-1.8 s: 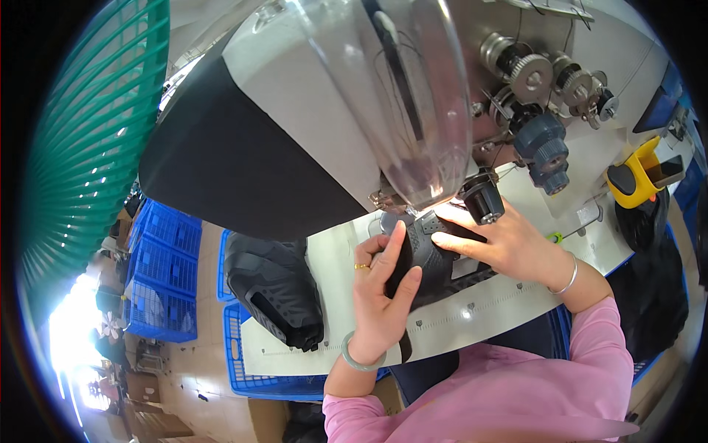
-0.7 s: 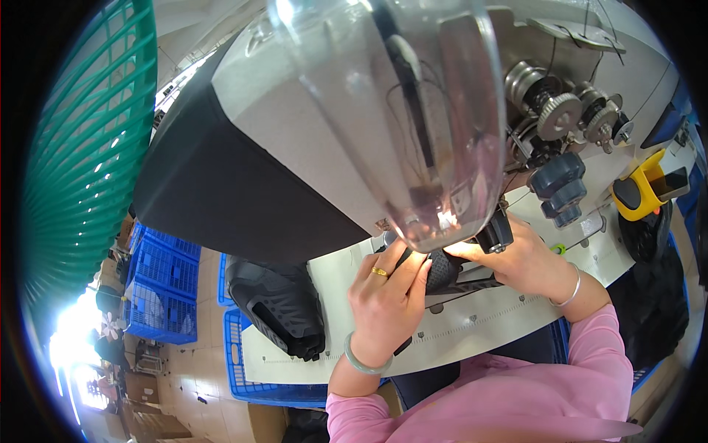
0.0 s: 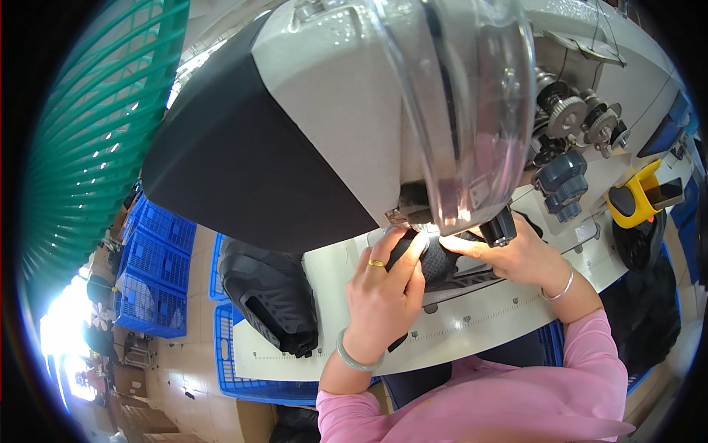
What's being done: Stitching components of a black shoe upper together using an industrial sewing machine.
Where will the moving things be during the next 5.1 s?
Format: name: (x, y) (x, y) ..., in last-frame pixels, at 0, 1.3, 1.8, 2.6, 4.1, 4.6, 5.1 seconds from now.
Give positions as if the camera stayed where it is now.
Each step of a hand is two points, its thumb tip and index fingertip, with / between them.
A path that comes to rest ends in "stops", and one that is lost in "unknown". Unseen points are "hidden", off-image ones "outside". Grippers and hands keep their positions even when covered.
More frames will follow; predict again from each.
left hand: (412, 260)/(418, 240) (408, 258)/(415, 235) (404, 265)/(414, 243) (402, 278)/(412, 243) (407, 278)/(422, 253) (409, 265)/(422, 243) (404, 255)/(407, 234)
right hand: (489, 248)/(443, 243) (471, 258)/(455, 240) (452, 265)/(443, 234) (462, 246)/(460, 230) (468, 271)/(447, 261) (457, 261)/(444, 249) (461, 251)/(436, 247)

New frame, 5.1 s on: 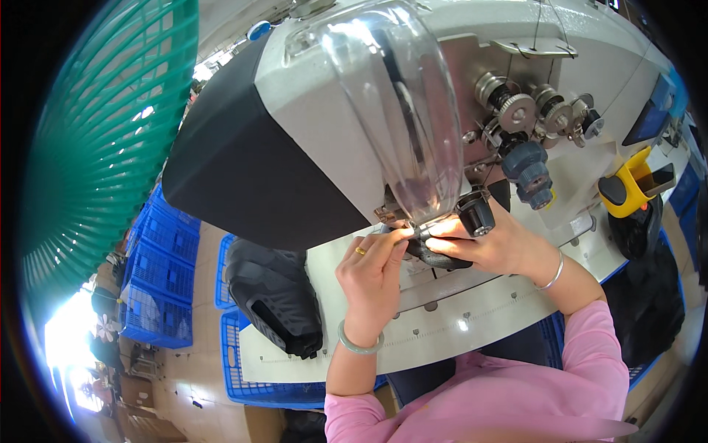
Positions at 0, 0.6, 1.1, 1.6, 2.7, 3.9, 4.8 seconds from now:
black shoe upper with trim strip: (442, 256) (448, 252) (439, 253) (442, 252) (443, 258) (442, 256) (478, 217)
left hand: (401, 254)/(402, 234) (404, 263)/(415, 240) (401, 257)/(403, 236) (405, 264)/(415, 243) (406, 263)/(412, 244) (400, 265)/(412, 247) (390, 241)/(382, 242)
right hand: (456, 248)/(431, 245) (457, 247)/(434, 235) (454, 257)/(437, 244) (459, 259)/(439, 242) (446, 276)/(434, 254) (448, 277)/(429, 261) (409, 266)/(411, 252)

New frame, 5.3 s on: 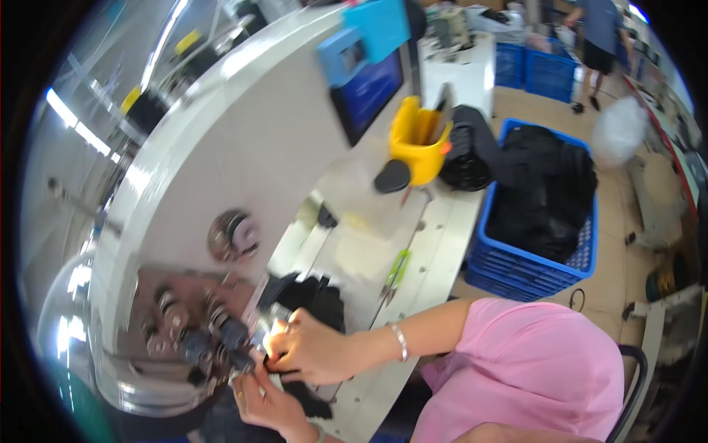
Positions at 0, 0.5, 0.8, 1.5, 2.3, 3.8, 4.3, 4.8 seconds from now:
black shoe upper with trim strip: (310, 306) (301, 359) (301, 353) (306, 352) (301, 354) (320, 303) (296, 361) (298, 354)
left hand: (257, 364)/(258, 369) (266, 365)/(262, 370) (277, 368)/(270, 360) (288, 378)/(279, 360) (275, 360)/(270, 363) (258, 365)/(256, 360) (262, 366)/(259, 365) (281, 372)/(272, 362)
right hand: (289, 381)/(281, 370) (314, 361)/(282, 358) (312, 364)/(290, 359) (325, 350)/(302, 350) (319, 354)/(288, 358) (276, 369)/(275, 361) (308, 361)/(280, 357) (319, 363)/(295, 359)

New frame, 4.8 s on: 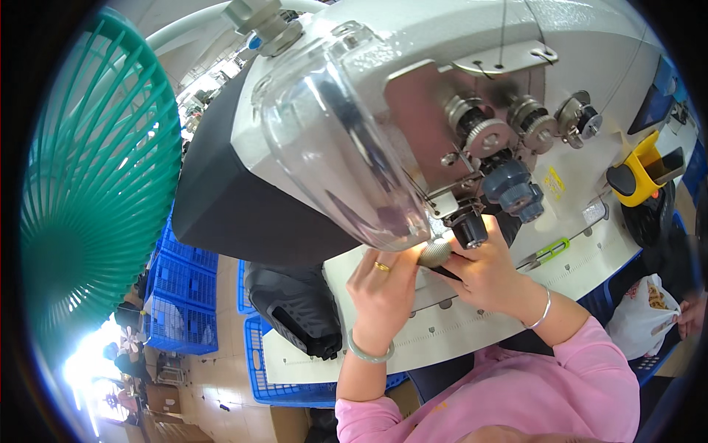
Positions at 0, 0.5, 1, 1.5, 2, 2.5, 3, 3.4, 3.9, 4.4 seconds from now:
right hand: (447, 276)/(434, 257) (463, 270)/(443, 259) (462, 272)/(438, 256) (457, 271)/(437, 258) (465, 270)/(444, 259) (461, 270)/(447, 258) (447, 271)/(434, 255) (463, 272)/(446, 259) (453, 267)/(441, 253) (459, 269)/(443, 254)

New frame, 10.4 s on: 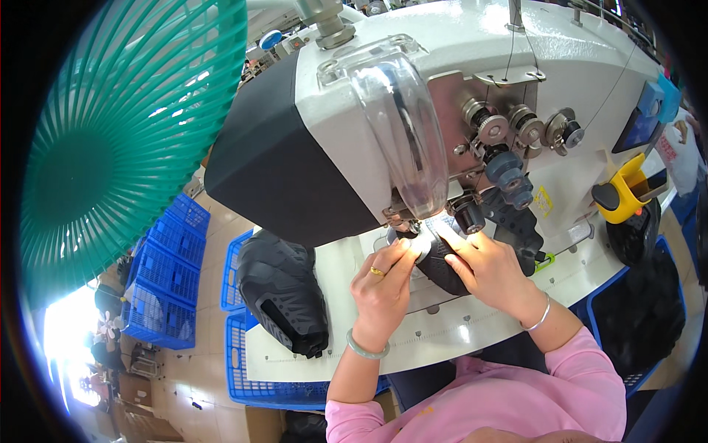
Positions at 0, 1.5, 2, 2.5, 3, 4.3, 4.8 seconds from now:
black shoe upper with trim strip: (445, 260) (439, 265) (438, 264) (435, 262) (442, 262) (432, 245) (435, 237)
left hand: (408, 263)/(416, 248) (405, 255)/(410, 244) (404, 249)/(403, 237) (407, 252)/(410, 242) (409, 250)/(409, 240) (406, 268)/(411, 244) (409, 267)/(411, 241)
right hand: (449, 260)/(444, 233) (436, 259)/(435, 230) (438, 257)/(441, 232) (437, 257)/(442, 236) (439, 249)/(452, 245) (447, 261)/(443, 234) (453, 247)/(440, 230)

